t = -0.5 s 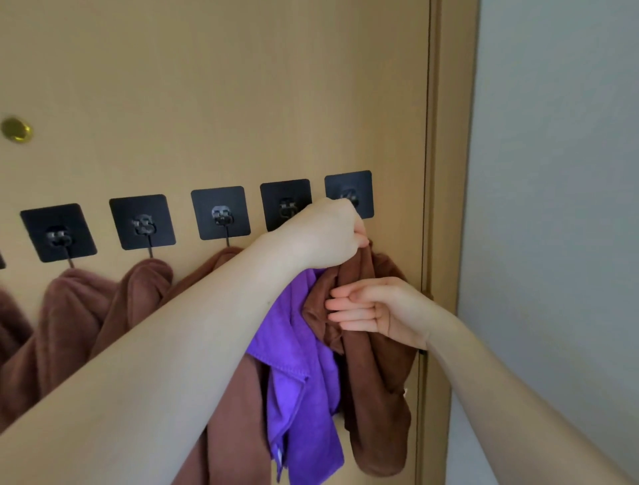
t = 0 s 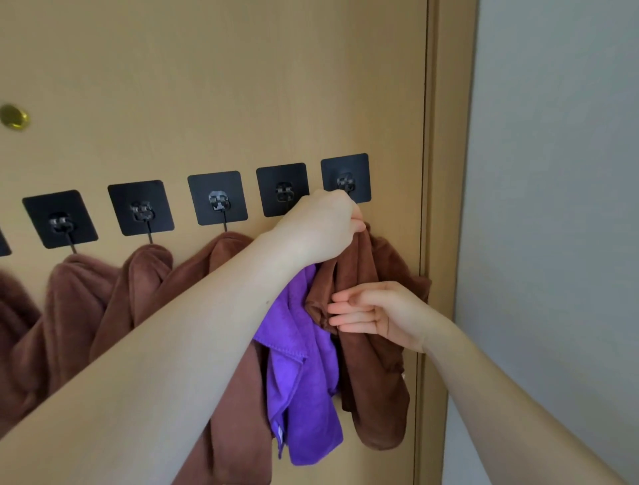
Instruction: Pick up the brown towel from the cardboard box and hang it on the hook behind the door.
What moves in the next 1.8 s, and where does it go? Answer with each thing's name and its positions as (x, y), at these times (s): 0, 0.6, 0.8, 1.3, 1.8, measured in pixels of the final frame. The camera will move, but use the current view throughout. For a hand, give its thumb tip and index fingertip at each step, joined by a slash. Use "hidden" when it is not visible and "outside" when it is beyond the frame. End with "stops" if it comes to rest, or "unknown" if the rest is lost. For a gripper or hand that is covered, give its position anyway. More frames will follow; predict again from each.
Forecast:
brown towel: (369, 340) (372, 301) (371, 306) (373, 313) (377, 314)
left hand: (359, 219)/(357, 232) (349, 213)/(354, 224) (349, 211)/(358, 217) (350, 215)/(358, 231) (355, 226)/(363, 234)
right hand: (349, 304)/(332, 299) (353, 325)/(335, 321) (358, 343)/(339, 341) (361, 358)/(342, 355) (361, 372)/(344, 370)

